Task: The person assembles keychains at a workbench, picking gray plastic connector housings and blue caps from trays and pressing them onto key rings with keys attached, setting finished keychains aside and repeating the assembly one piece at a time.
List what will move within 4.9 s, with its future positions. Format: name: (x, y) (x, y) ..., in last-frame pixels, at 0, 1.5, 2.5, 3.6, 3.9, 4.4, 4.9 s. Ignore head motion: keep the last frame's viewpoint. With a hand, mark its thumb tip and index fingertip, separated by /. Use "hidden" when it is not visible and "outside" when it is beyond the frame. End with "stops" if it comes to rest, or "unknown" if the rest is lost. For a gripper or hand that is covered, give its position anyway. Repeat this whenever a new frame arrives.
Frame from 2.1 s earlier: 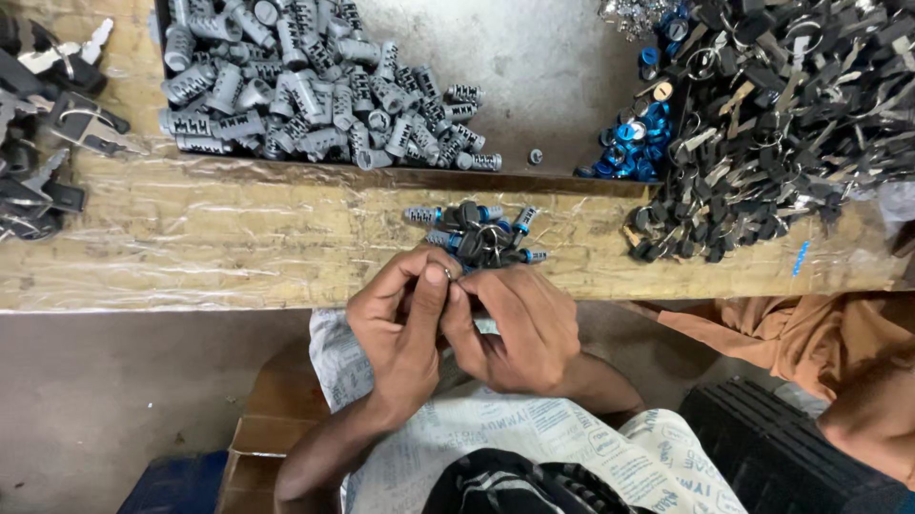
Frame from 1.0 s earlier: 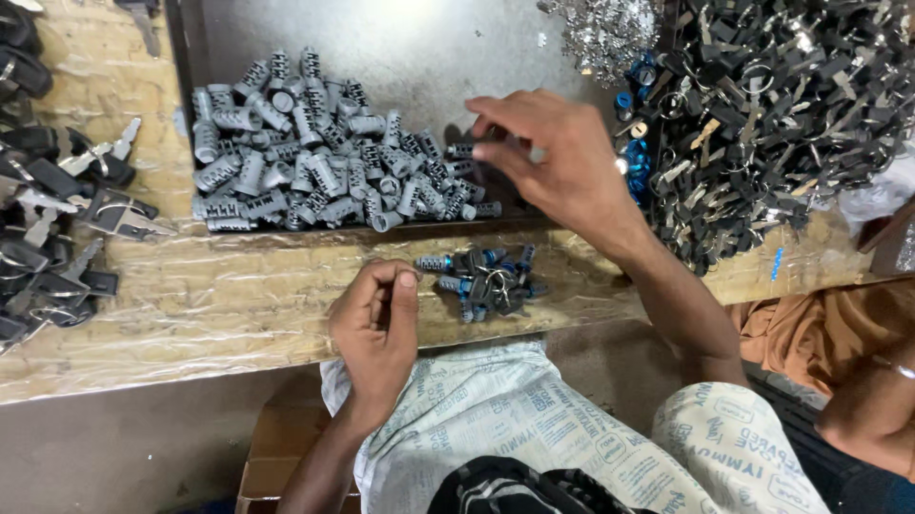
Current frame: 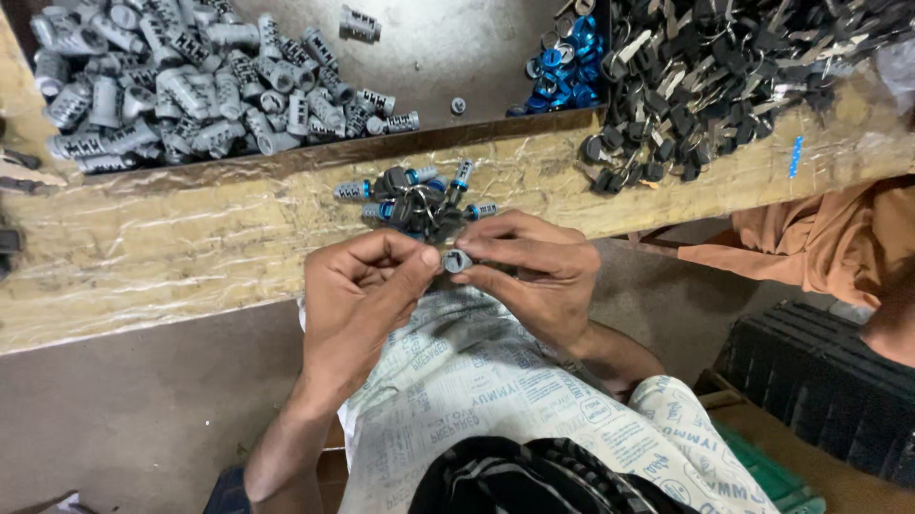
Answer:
gray slotted lock cylinder: (456, 261) (441, 233) (328, 217) (460, 342) (420, 318) (350, 277) (391, 238)
blue cap: hidden hidden (486, 45) (468, 341) (427, 316) (354, 271) (399, 236)
left hand: (428, 259)/(435, 268) (439, 247)/(421, 228) (317, 210)/(312, 201) (459, 336)/(455, 309) (471, 311)/(488, 298) (351, 264)/(365, 263) (401, 236)/(404, 222)
right hand: (461, 275)/(466, 244) (444, 249)/(460, 219) (512, 66)/(498, 30) (473, 361)/(468, 320) (464, 327)/(465, 302) (459, 263)/(432, 236) (460, 223)/(440, 206)

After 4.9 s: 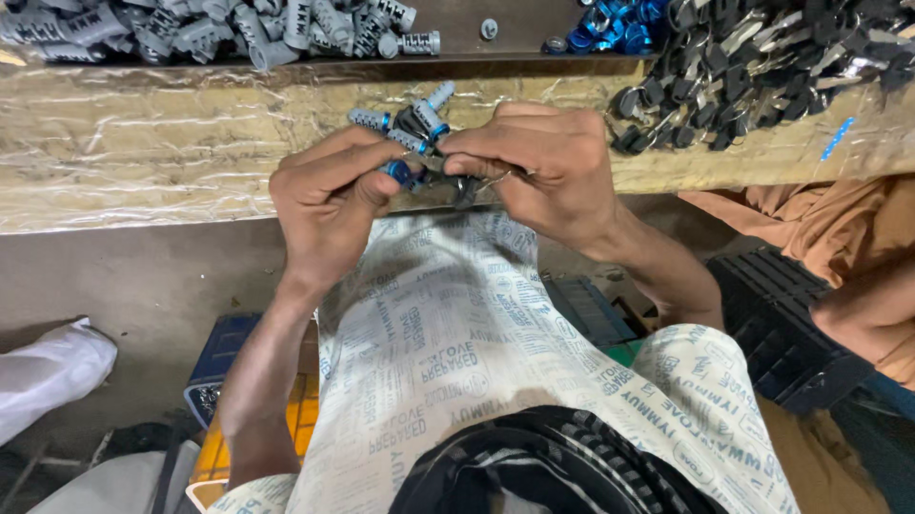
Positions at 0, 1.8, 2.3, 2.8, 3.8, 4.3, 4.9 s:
bunch of black keys with blue-capped cylinders: (436, 143) (423, 103) stops
left hand: (401, 175)/(406, 154) (404, 191)/(418, 209) (334, 138)/(334, 137) (332, 122)/(343, 122) (398, 151)/(395, 153) (316, 140)/(325, 144) (276, 104)/(299, 112)
right hand: (464, 168)/(446, 149) (415, 169)/(407, 166) unknown

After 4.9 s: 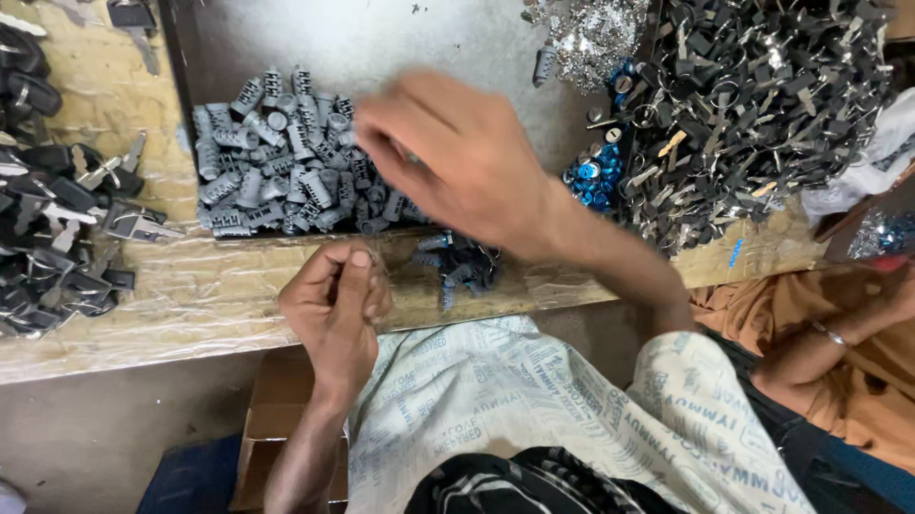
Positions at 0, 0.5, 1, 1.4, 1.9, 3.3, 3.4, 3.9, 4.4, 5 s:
gray slotted lock cylinder: hidden hidden hidden hidden hidden (496, 299) (497, 301) (501, 335) (435, 295) (417, 287)
left hand: (360, 257)/(376, 261) (439, 256)/(449, 251) (453, 283)/(464, 277) (447, 278)/(451, 275) (444, 272)/(453, 272) (477, 290)/(476, 295) (477, 291)/(475, 298) (515, 346)/(499, 328) (423, 284)/(426, 276) (409, 278)/(411, 271)
right hand: (372, 137)/(366, 120) (462, 272)/(483, 266) (473, 292)/(491, 290) (484, 298)/(486, 284) (523, 197)/(521, 166) (492, 303)/(514, 297) (491, 305)/(512, 298) (489, 344)/(510, 331) (600, 103)/(608, 96) (561, 144)/(569, 139)

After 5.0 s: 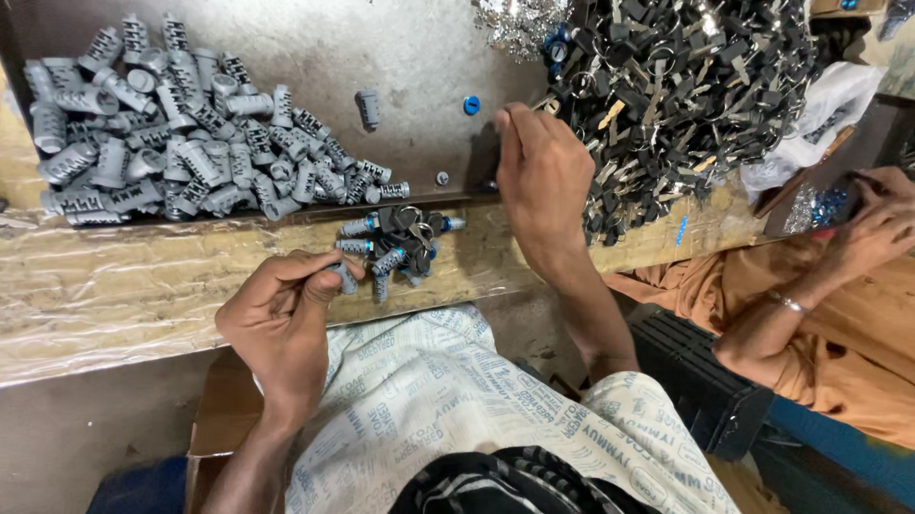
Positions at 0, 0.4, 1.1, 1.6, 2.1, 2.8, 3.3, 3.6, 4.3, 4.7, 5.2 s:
bunch of black keys with blue-capped cylinders: (400, 241) (400, 241) (400, 241) (400, 241) (400, 241) (400, 241) (400, 241) (400, 241) (392, 248) (377, 264) (367, 267)
gray slotted lock cylinder: (345, 277) (384, 306) (418, 344) (418, 322) (423, 327) (392, 325) (371, 327) (362, 319) (331, 301) (315, 307) (309, 308)
blue cap: (472, 104) (452, 186) (416, 335) (424, 319) (413, 320) (395, 322) (376, 324) (365, 315) (344, 300) (328, 306) (321, 306)
left hand: (334, 268)/(335, 259) (384, 297)/(379, 286) (411, 340)/(407, 307) (417, 322)/(421, 294) (417, 320)/(430, 315) (403, 328)/(412, 315) (376, 331)/(393, 301) (367, 320)/(379, 301) (351, 297)/(349, 282) (334, 309)/(332, 283) (318, 307)/(316, 283)
right hand: (498, 119)/(507, 114) (447, 247)/(446, 237) (419, 358)/(415, 320) (409, 338)/(423, 301) (409, 323)/(426, 307) (388, 327)/(404, 316) (399, 356)/(385, 308) (442, 196)/(416, 179) (430, 241)/(417, 224) (386, 298)/(390, 276) (366, 308)/(369, 280)

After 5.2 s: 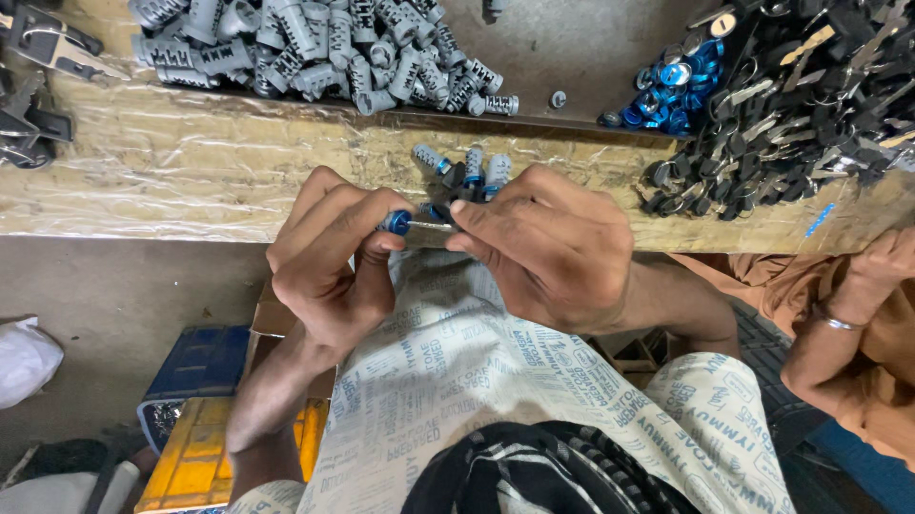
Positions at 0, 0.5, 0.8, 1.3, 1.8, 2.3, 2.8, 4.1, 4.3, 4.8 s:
gray slotted lock cylinder: (387, 221) (392, 217) (392, 217) (405, 217) (412, 217) (419, 218) (423, 189) hidden hidden hidden
blue cap: (399, 221) (403, 217) (403, 217) (413, 218) (439, 241) (430, 217) (443, 191) hidden hidden hidden
left hand: (396, 222)/(400, 195) (387, 228)/(403, 197) (389, 224)/(405, 192) (398, 235)/(423, 199) (432, 232)/(437, 212) (407, 239)/(431, 199) (427, 193)/(419, 139) (307, 148)/(325, 140) (310, 151)/(325, 145) (440, 173)/(449, 160)
right hand: (449, 233)/(461, 202) (454, 237)/(467, 205) (453, 236)/(465, 208) (463, 234)/(462, 207) (472, 239)/(460, 224) (453, 206)/(456, 201) (474, 203)/(473, 139) unknown

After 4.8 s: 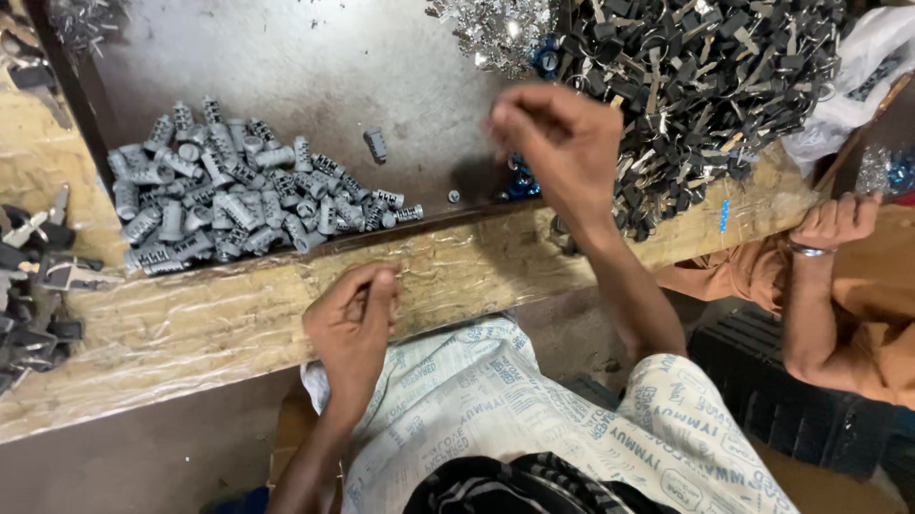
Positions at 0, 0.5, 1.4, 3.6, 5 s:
left hand: (385, 277)/(391, 265) (395, 285)/(406, 278) (366, 285)/(370, 282) (361, 256)/(359, 256) (397, 287)/(401, 281)
right hand: (498, 117)/(493, 112) (427, 265)/(412, 255) (406, 263)/(398, 267) (258, 47)/(257, 38) (405, 291)/(399, 269)

